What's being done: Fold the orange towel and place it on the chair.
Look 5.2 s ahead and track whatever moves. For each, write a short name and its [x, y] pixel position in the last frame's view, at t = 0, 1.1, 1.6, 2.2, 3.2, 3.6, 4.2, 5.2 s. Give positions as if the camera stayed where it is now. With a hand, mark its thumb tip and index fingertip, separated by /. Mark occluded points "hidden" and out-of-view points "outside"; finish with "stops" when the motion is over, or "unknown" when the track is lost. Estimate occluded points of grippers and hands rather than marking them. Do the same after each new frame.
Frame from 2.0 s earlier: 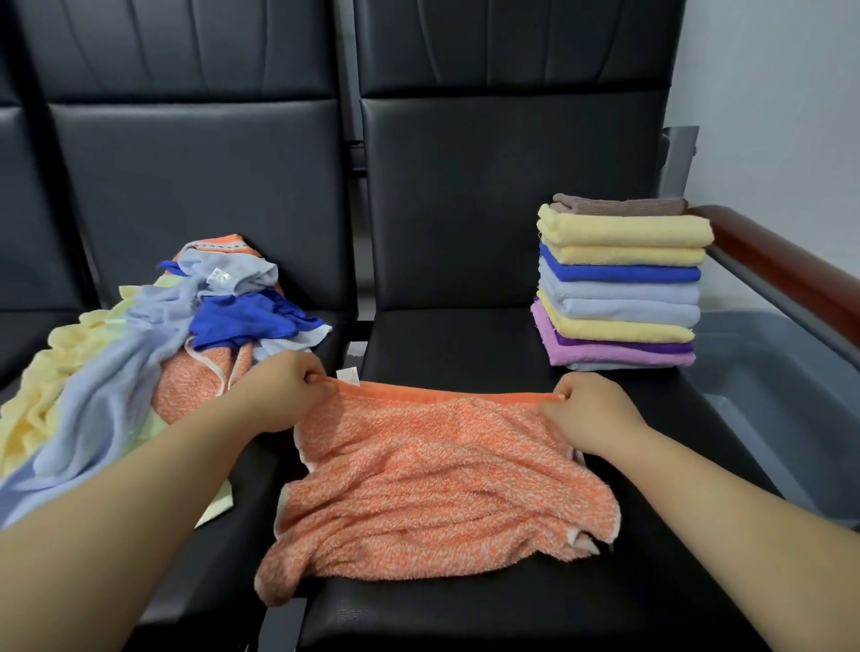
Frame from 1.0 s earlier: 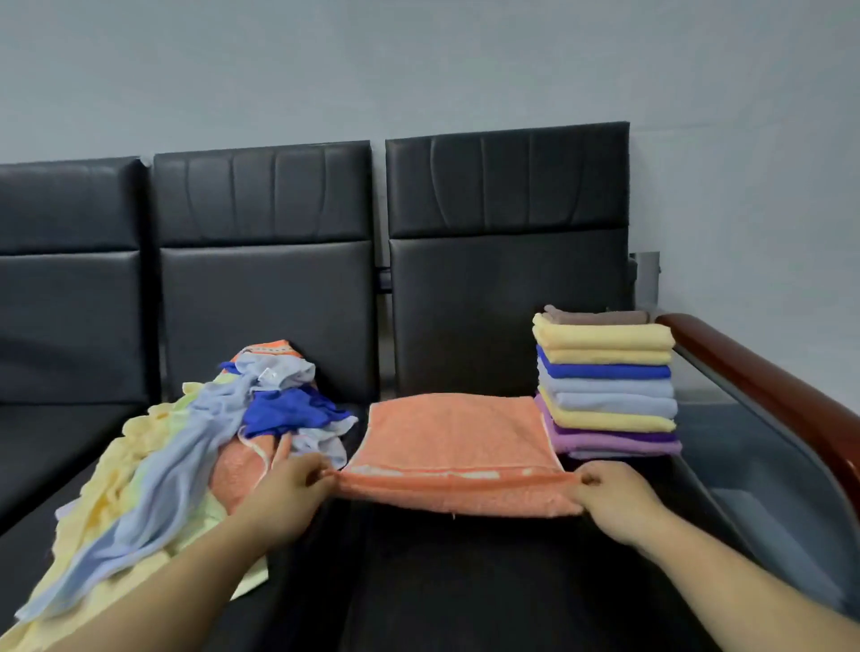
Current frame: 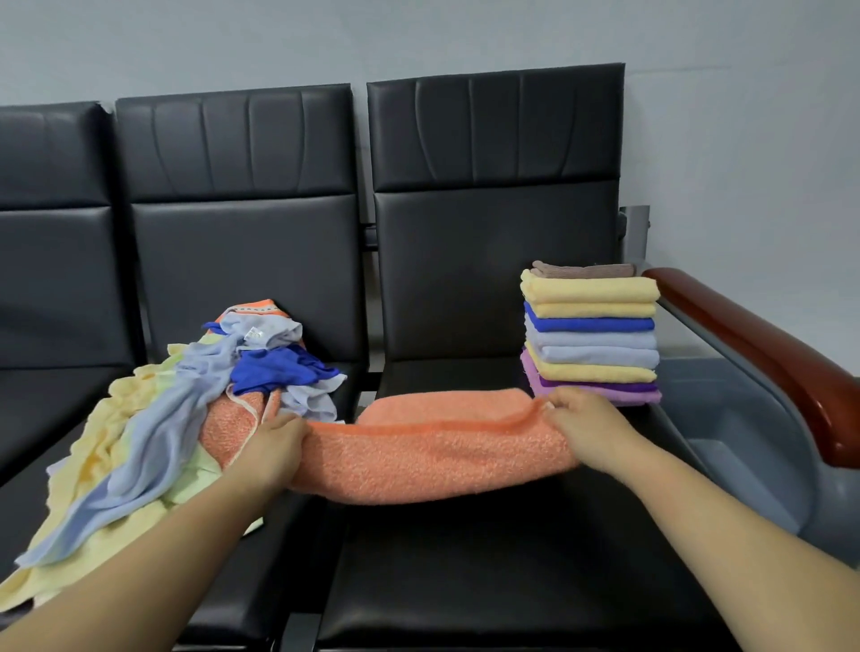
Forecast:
orange speckled towel: [433, 450] [472, 501] [471, 502] [457, 494] [458, 473] [467, 465] [490, 457] [491, 431]
left hand: [301, 424]/[312, 436] [432, 448]/[404, 451] [442, 461]/[418, 453] [356, 462]/[351, 461] [364, 415]/[349, 402] [433, 441]/[415, 433] [457, 468]/[448, 430] [449, 466]/[446, 468]
right hand: [544, 405]/[534, 414] [549, 436]/[564, 432] [550, 412]/[563, 393] [543, 447]/[552, 441] [539, 409]/[553, 404] [519, 442]/[517, 433] [507, 506]/[492, 498] [520, 510]/[524, 511]

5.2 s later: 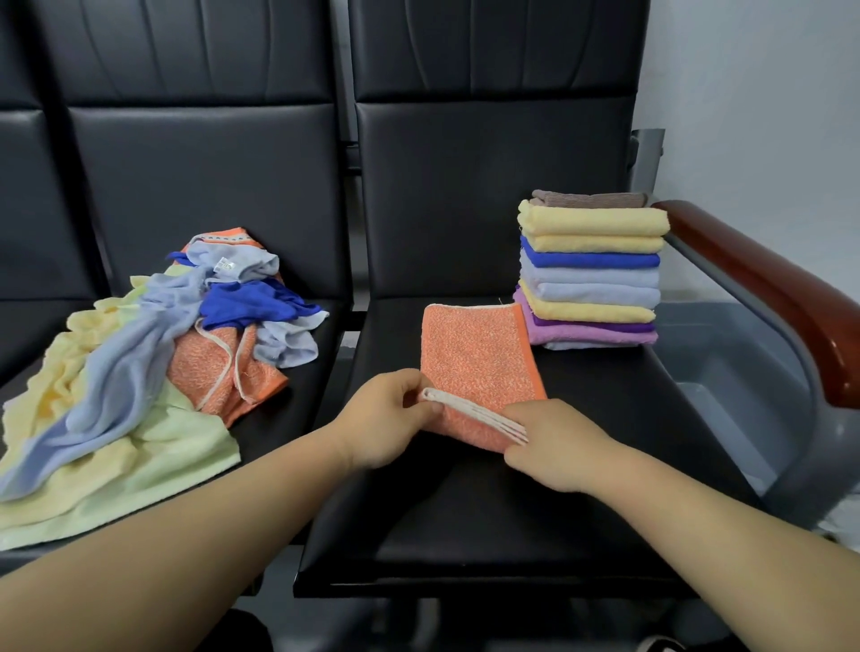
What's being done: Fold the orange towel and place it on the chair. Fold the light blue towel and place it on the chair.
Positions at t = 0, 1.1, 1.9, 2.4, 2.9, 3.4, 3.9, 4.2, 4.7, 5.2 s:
orange speckled towel: [480, 372] [459, 421] [455, 416] [556, 212] [557, 219] [593, 200] stops
light blue towel: [121, 366] [121, 366] [121, 366] [121, 366] [121, 366] [121, 366] [163, 292] [164, 302] [218, 309] [256, 237]
left hand: [436, 406]/[433, 407] [402, 363]/[386, 363] [406, 387]/[414, 371] [523, 161]/[523, 155] [553, 170]/[543, 173] [380, 286]/[366, 256] [181, 323]/[162, 316] [176, 331]/[162, 343] [174, 246]/[179, 260] [195, 250]/[223, 272]
right hand: [508, 449]/[513, 451] [493, 361]/[485, 375] [493, 381]/[494, 386] [636, 155]/[628, 167] [624, 189]/[633, 177] [433, 284]/[445, 261] [236, 333]/[231, 332] [197, 373]/[201, 354] [220, 325]/[224, 328] [262, 162]/[236, 189]

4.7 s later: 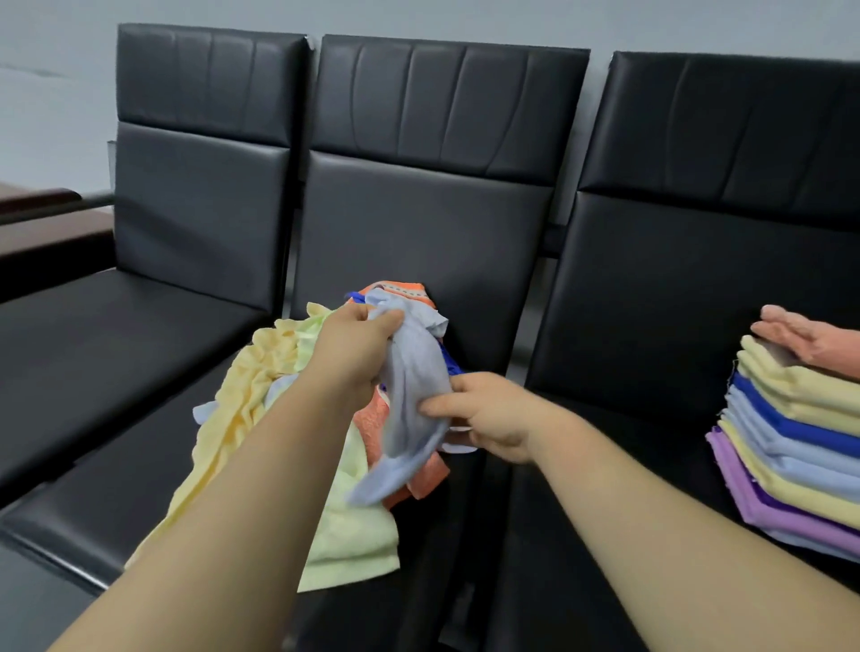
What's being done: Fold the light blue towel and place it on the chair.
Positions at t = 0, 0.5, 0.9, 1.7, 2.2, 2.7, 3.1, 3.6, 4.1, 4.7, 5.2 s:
light blue towel: [410, 383] [497, 334] [604, 422] [828, 640] [795, 625] [770, 629] [729, 614] [833, 629] outside outside [859, 600]
left hand: [397, 317]/[393, 328] [418, 327]/[431, 351] [542, 351]/[528, 357] [787, 580]/[738, 562] [670, 503]/[688, 518] [723, 595]/[689, 580] [698, 576]/[680, 573] [715, 496]/[680, 491] [715, 481]/[690, 478] [705, 478]/[712, 467] [703, 522]/[676, 510]
right hand: [419, 409]/[419, 412] [547, 275]/[500, 291] [634, 360]/[627, 382] [774, 526]/[741, 539] [768, 582]/[736, 566] [766, 588]/[777, 552] [724, 644]/[754, 651] [769, 596]/[784, 583] [767, 589]/[741, 538] [781, 561]/[757, 521] [792, 532]/[776, 525]

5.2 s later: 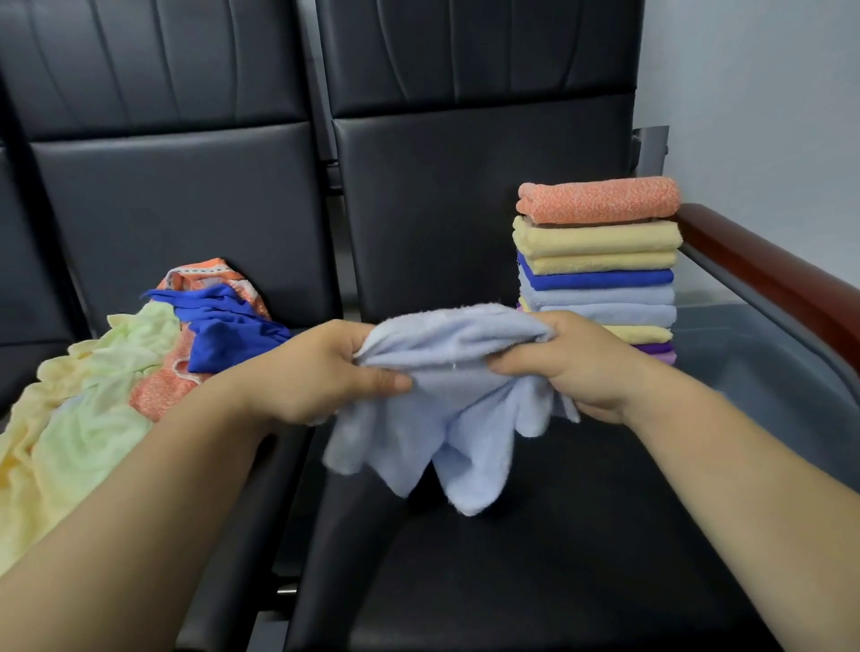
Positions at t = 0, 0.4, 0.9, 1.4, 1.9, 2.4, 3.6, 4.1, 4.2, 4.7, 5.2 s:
light blue towel: [450, 390] [454, 409] [452, 398] [441, 394] [441, 382] [439, 390] [452, 408] [422, 280] [432, 231] [442, 459] [437, 444]
left hand: [413, 380]/[403, 379] [430, 393]/[435, 374] [420, 334]/[433, 325] [394, 328]/[415, 333] [388, 351]/[393, 366] [413, 399]/[384, 400] [399, 398]/[406, 371] [347, 238]/[327, 225] [338, 205]/[315, 196] [372, 518]/[360, 495] [386, 467]/[372, 448]
right hand: [487, 362]/[477, 361] [490, 397]/[524, 398] [479, 424]/[491, 411] [472, 426]/[473, 402] [470, 403]/[470, 396] [492, 375]/[506, 389] [535, 396]/[543, 390] [519, 233]/[522, 227] [521, 206]/[526, 193] [523, 483]/[534, 457] [508, 436]/[515, 423]

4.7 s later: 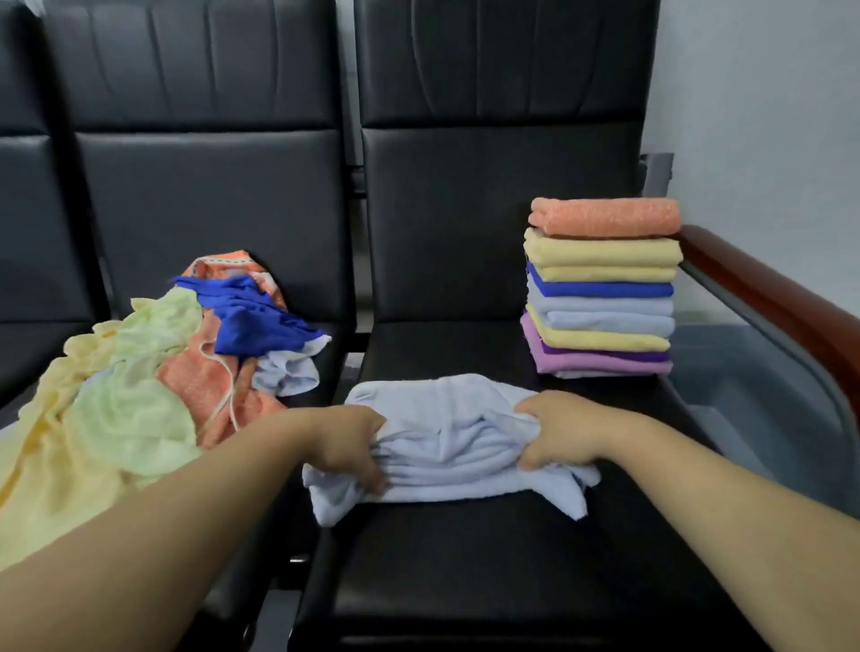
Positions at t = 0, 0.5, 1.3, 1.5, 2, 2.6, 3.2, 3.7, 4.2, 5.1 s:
light blue towel: [450, 441] [445, 428] [449, 467] [453, 485] [454, 484] [457, 488] [455, 485] [455, 483] [455, 475] [390, 293]
left hand: [382, 491]/[370, 471] [396, 447]/[382, 430] [383, 479]/[375, 468] [381, 505]/[378, 491] [380, 418]/[367, 434] [375, 402]/[369, 415] [364, 406]/[358, 413] [367, 407]/[353, 408] [347, 407]/[329, 400] [224, 189]/[242, 200]
right hand: [526, 467]/[537, 443] [512, 424]/[519, 414] [532, 471]/[544, 463] [547, 499]/[550, 477] [516, 406]/[530, 433] [538, 427]/[541, 422] [540, 400]/[535, 412] [539, 409]/[549, 412] [562, 391]/[568, 406] [528, 195]/[526, 188]

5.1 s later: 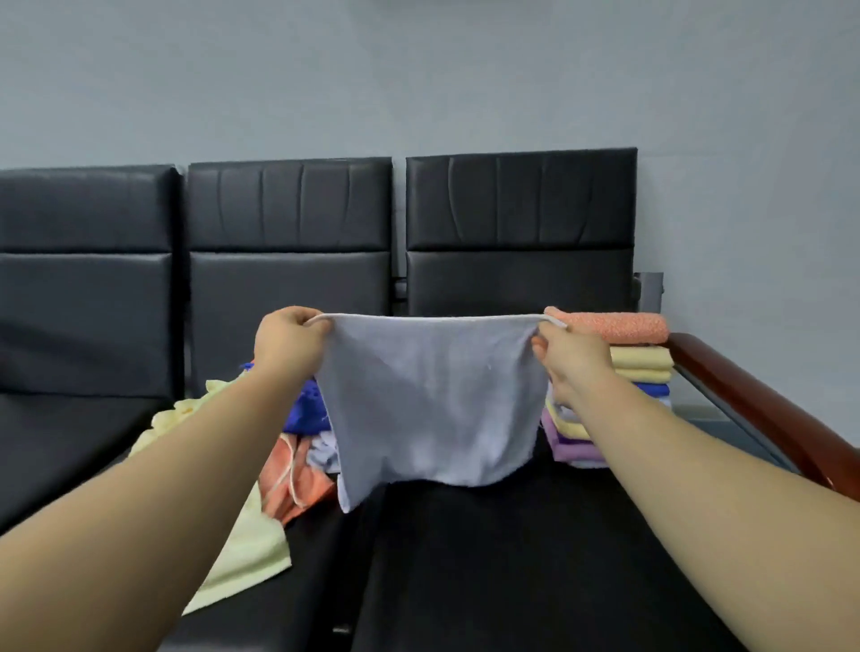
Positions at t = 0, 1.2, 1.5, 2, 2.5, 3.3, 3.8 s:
light blue towel: [433, 397] [471, 544] [481, 545] [485, 537] [482, 530] [496, 527] [499, 527]
left hand: [323, 322]/[334, 329] [360, 475]/[363, 480] [385, 482]/[388, 491] [380, 459]/[383, 472] [389, 455]/[384, 462] [463, 505]/[449, 492] [471, 509]/[470, 478]
right hand: [537, 326]/[535, 320] [552, 483]/[554, 497] [577, 496]/[581, 507] [581, 471]/[586, 485] [570, 466]/[578, 478] [541, 504]/[535, 494] [537, 542]/[549, 561]

